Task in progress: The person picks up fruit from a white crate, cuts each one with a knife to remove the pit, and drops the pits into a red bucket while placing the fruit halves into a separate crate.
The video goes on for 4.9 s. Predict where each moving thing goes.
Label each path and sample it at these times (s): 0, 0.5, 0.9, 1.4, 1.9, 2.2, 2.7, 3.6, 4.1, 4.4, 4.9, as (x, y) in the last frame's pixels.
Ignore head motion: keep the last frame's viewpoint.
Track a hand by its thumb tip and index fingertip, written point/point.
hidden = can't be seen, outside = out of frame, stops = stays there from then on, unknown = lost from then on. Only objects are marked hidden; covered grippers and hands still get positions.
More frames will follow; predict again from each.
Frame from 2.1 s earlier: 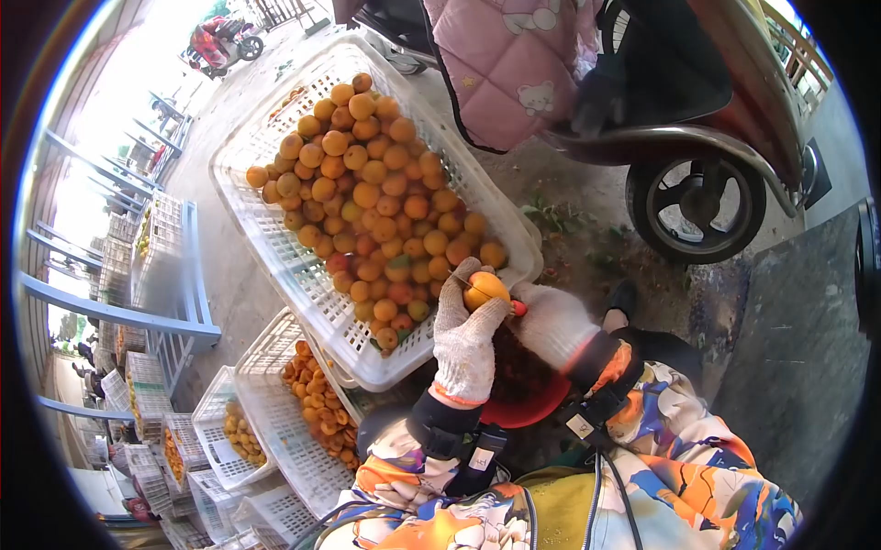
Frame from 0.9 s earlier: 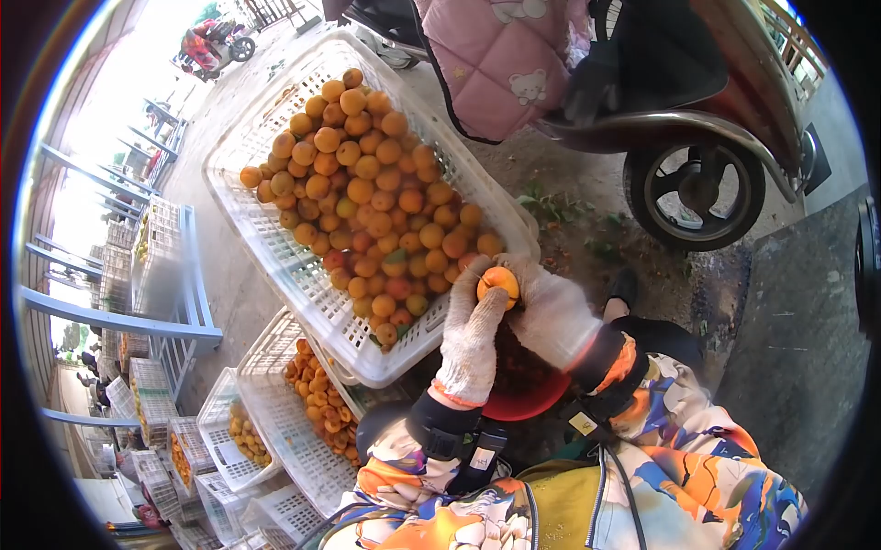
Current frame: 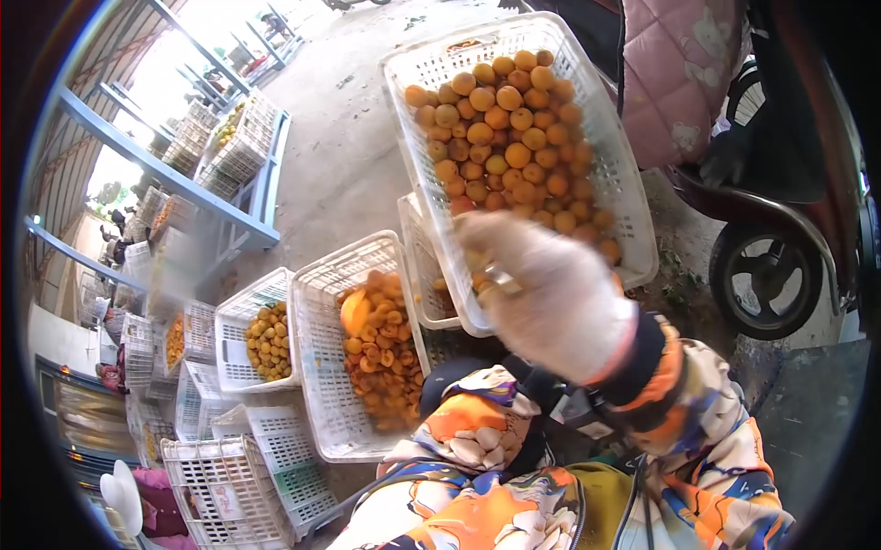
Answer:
red-handled curved knife: (501, 279) (739, 263) (743, 278) (760, 277) (751, 285) (729, 291) (749, 276) (726, 258) (668, 306) (750, 256) (720, 257)
orange apricot: (623, 273) (622, 273) (661, 290) (677, 294) (667, 297) (660, 302) (651, 300) (626, 276) (558, 262) (421, 255) hidden
left hand: (599, 267)/(607, 258) (610, 250)/(627, 245) (654, 274)/(662, 260) (673, 271)/(677, 252) (663, 276)/(670, 259) (658, 274)/(664, 261) (665, 306)/(663, 263) (619, 245)/(629, 241) (546, 240)/(552, 232) (431, 249)/(416, 224) (533, 198)/(517, 174)
right hand: (512, 273)/(472, 237) (721, 257)/(717, 238) (706, 255)/(716, 238) (728, 254)/(737, 237) (716, 260)/(721, 243) (694, 261)/(700, 252) (724, 248)/(717, 237) (698, 255)/(691, 246) (658, 318)/(654, 305) (750, 259)/(738, 244) (722, 264)/(708, 254)

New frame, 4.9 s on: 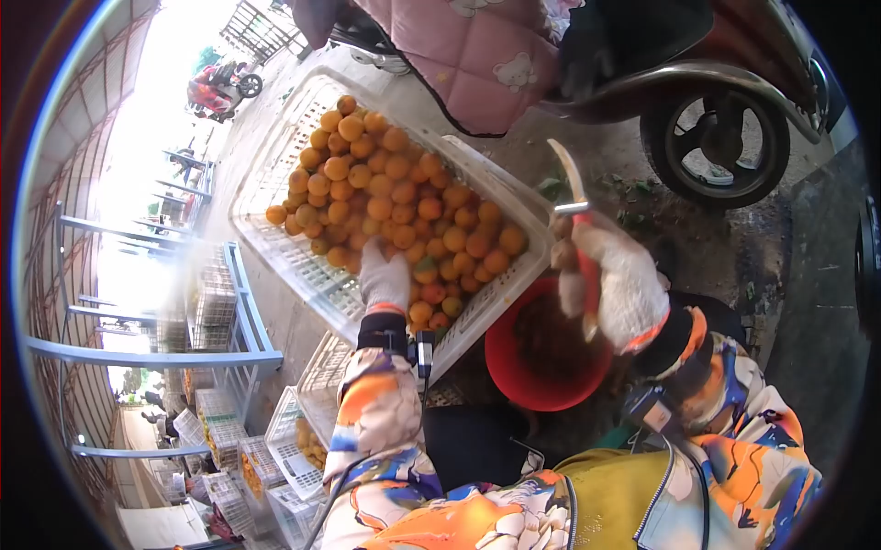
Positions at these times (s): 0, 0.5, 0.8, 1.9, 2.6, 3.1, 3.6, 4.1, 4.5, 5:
red-handled curved knife: (578, 220) (576, 202) (516, 271) (502, 278) (506, 289) (524, 290) (511, 304) (526, 313) (529, 303) (524, 310)
yellow-orange apricot: hidden hidden (428, 281) (467, 292) (477, 304) (454, 290) (476, 303) (477, 305) (487, 300) (473, 297)
left hand: (396, 250)/(376, 235) (405, 239)/(394, 224) (412, 300)/(418, 248) (485, 318)/(474, 287) (466, 328)/(476, 277) (440, 306)/(438, 255) (474, 331)/(459, 251) (475, 335)/(480, 265) (494, 327)/(489, 263) (482, 324)/(474, 260)
right hand: (582, 231)/(562, 225) (573, 228)/(554, 204) (520, 292)/(512, 288) (502, 298)/(513, 303) (506, 304)/(502, 319) (521, 312)/(521, 316) (508, 327)/(523, 322) (518, 331)/(519, 328) (517, 321)/(520, 317) (523, 330)/(522, 326)

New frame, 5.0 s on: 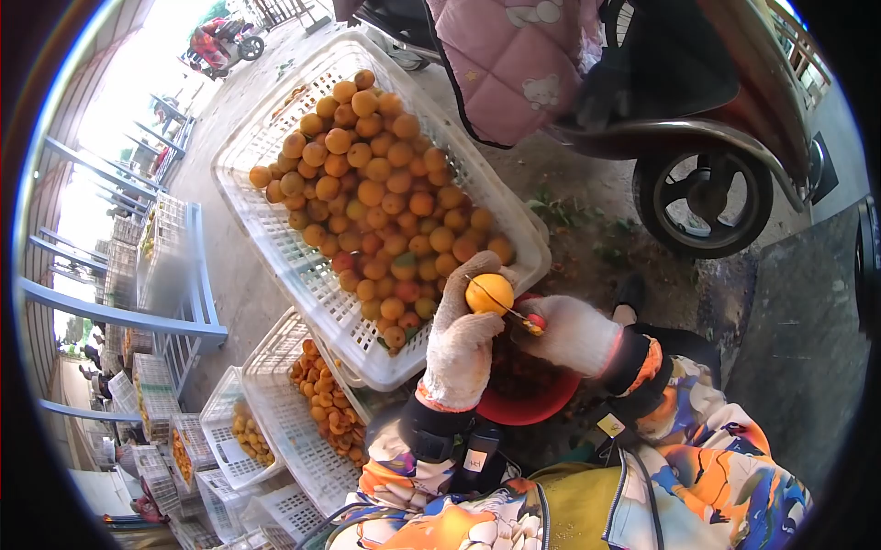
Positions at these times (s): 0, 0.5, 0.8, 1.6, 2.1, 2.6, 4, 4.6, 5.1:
red-handled curved knife: (520, 318) (524, 312) (520, 300) (570, 278) (627, 261) (658, 236) (656, 245) (655, 290) (637, 290)
yellow-orange apricot: (489, 294) (502, 295) (518, 303) hidden hidden hidden (484, 321) (533, 323) (537, 327)
left hand: (497, 322)/(492, 257) (504, 315)/(505, 263) (533, 338)/(518, 262) (441, 297)/(446, 270) (534, 373)/(525, 368) (542, 378)/(532, 376) (470, 313)/(481, 274) (510, 302)/(536, 277) (514, 301)/(535, 277)
right hand: (518, 337)/(516, 334) (523, 325)/(525, 318) (515, 321)/(506, 299) (556, 273)/(553, 235) (616, 256)/(601, 230) (645, 238)/(639, 214) (651, 223)/(612, 173) (578, 284)/(591, 256) (560, 284)/(571, 260)

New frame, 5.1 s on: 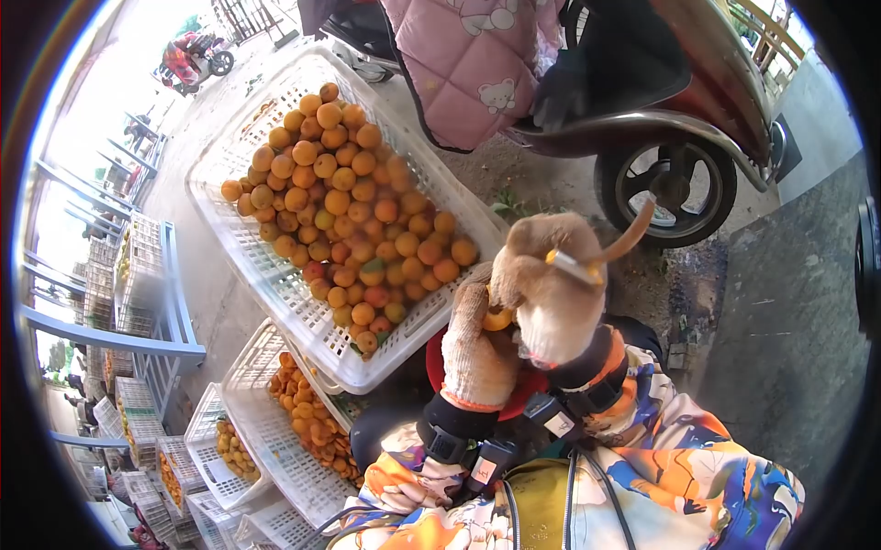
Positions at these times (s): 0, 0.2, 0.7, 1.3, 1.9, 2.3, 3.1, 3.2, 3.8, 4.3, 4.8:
red-handled curved knife: (585, 267) (580, 279) (588, 231) (539, 230) (617, 193) (585, 191) (498, 255) (491, 266) (473, 280) stops
yellow-orange apricot: (497, 315) (498, 322) (495, 316) (478, 316) hidden hidden hidden hidden hidden hidden hidden
red-blushed apricot: hidden hidden hidden hidden hidden hidden (421, 279) (427, 285) (443, 287) stops
left hand: (473, 292)/(492, 268) (480, 293)/(493, 270) (466, 292)/(493, 280) (485, 307)/(487, 291) (328, 319)/(329, 300) (373, 312)/(365, 296) (395, 291)/(416, 246) (407, 298)/(426, 252) (436, 310)/(441, 253) (433, 308)/(445, 255) (452, 310)/(452, 262)
right hand: (510, 267)/(519, 244) (507, 276)/(511, 251) (564, 203)/(540, 238) (515, 255)/(509, 232) (604, 184)/(586, 175) (579, 195)/(556, 196) (500, 280)/(495, 283) (494, 291)/(493, 293) (476, 300)/(480, 302) (470, 302)/(478, 301) (464, 301)/(469, 294)

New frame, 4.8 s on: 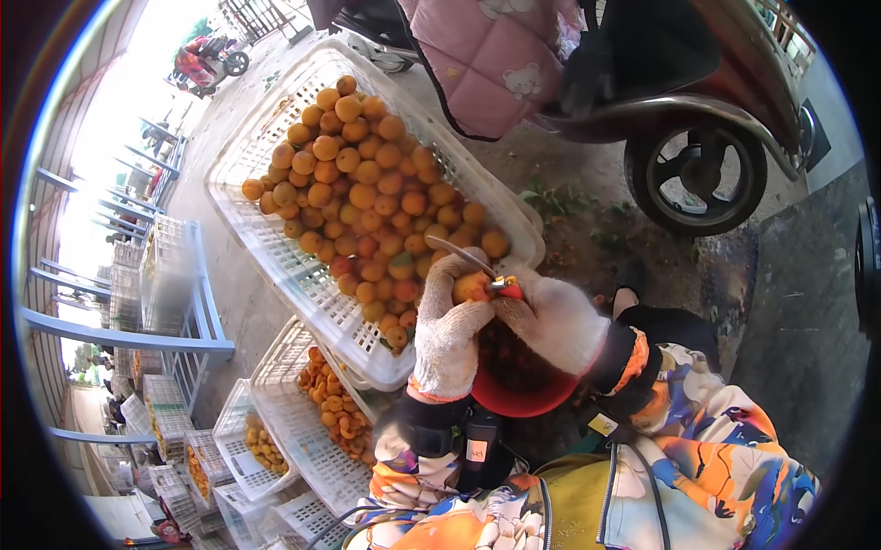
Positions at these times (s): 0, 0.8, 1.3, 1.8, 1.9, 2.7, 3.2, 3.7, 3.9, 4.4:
red-handled curved knife: (500, 282) (519, 299) (510, 297) (513, 299) (514, 303) (511, 294) (515, 295) (513, 292) (505, 296) (517, 304)
red-blushed apricot: (472, 290) (470, 287) (479, 287) (482, 289) (480, 289) (484, 283) (485, 284) (483, 282) (477, 284) (498, 291)
left hand: (482, 311)/(482, 260) (477, 312)/(446, 230) (472, 297)/(477, 250) (475, 303)/(482, 261) (486, 313)/(484, 255) (483, 297)/(462, 251) (499, 297)/(480, 249) (489, 291)/(470, 255) (481, 295)/(460, 254) (497, 299)/(488, 262)
right hand: (495, 301)/(501, 292) (525, 328)/(517, 315) (519, 324)/(510, 320) (519, 315)/(516, 310) (518, 320)/(515, 313) (509, 300)/(511, 293) (513, 301)/(518, 290) (505, 293)/(506, 279) (503, 298)/(506, 283) (505, 312)/(499, 280)

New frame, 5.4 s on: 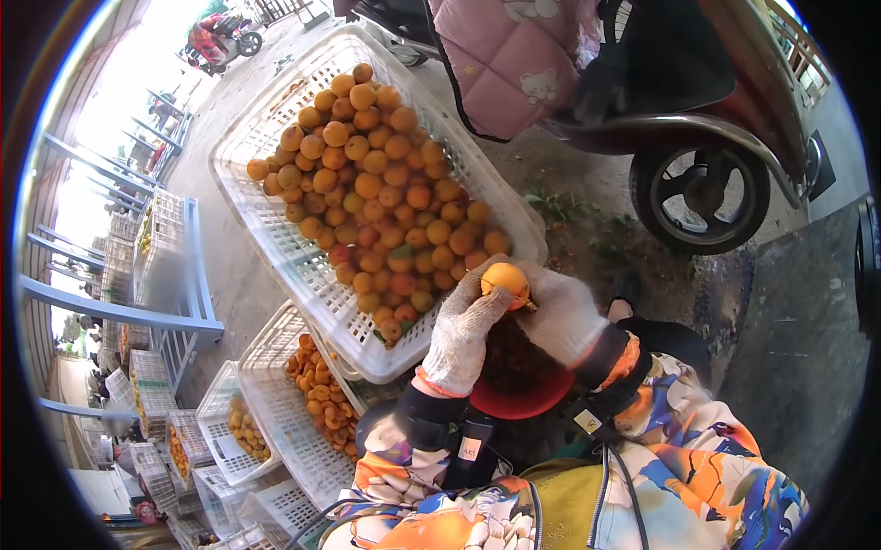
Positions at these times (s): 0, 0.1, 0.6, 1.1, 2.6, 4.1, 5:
red-handled curved knife: (529, 304) (526, 304) (532, 295) (540, 285) (634, 245) (537, 292) (621, 217)
red-blushed apricot: (504, 286) (500, 283) (502, 284) (424, 313) (528, 304) (490, 301) hidden
left hand: (503, 295)/(503, 263) (513, 300)/(501, 264) (513, 299)/(498, 257) (427, 314)/(428, 270) (500, 275)/(530, 263) (461, 261)/(489, 260) (342, 303)/(335, 280)
right hand: (513, 303)/(509, 279) (512, 303)/(512, 279) (510, 299)/(511, 255) (525, 299)/(515, 246) (560, 251)/(572, 221) (510, 312)/(499, 291) (625, 212)/(600, 205)

